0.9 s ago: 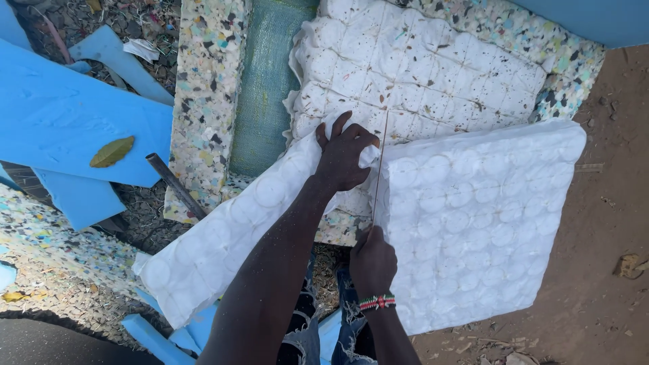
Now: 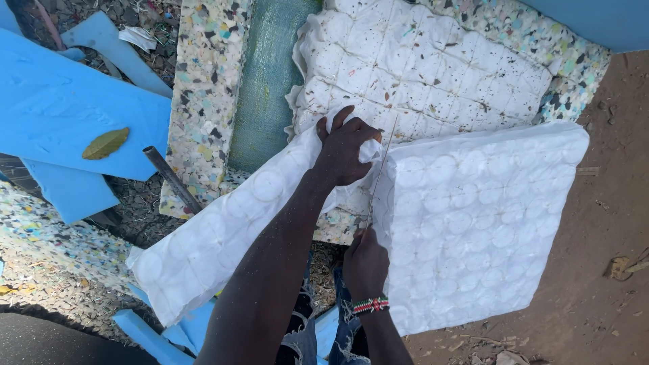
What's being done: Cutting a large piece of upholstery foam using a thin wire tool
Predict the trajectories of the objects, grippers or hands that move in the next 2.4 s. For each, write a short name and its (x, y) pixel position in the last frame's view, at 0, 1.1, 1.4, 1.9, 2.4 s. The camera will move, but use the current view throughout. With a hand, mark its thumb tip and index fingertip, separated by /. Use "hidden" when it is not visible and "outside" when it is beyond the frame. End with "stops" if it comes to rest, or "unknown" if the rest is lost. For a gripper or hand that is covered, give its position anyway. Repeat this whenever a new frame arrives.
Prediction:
long thin cutting blade: (380, 174) (391, 129) (380, 170) (385, 144) (392, 119)
left hand: (371, 164)/(381, 141) (370, 160)/(378, 138) (368, 159)/(376, 136) (367, 156)/(372, 132) (366, 154)/(370, 129)
right hand: (366, 228)/(363, 233) (371, 188)/(369, 197) (365, 221)/(358, 229) (369, 200)/(364, 210) (374, 182)/(371, 193)

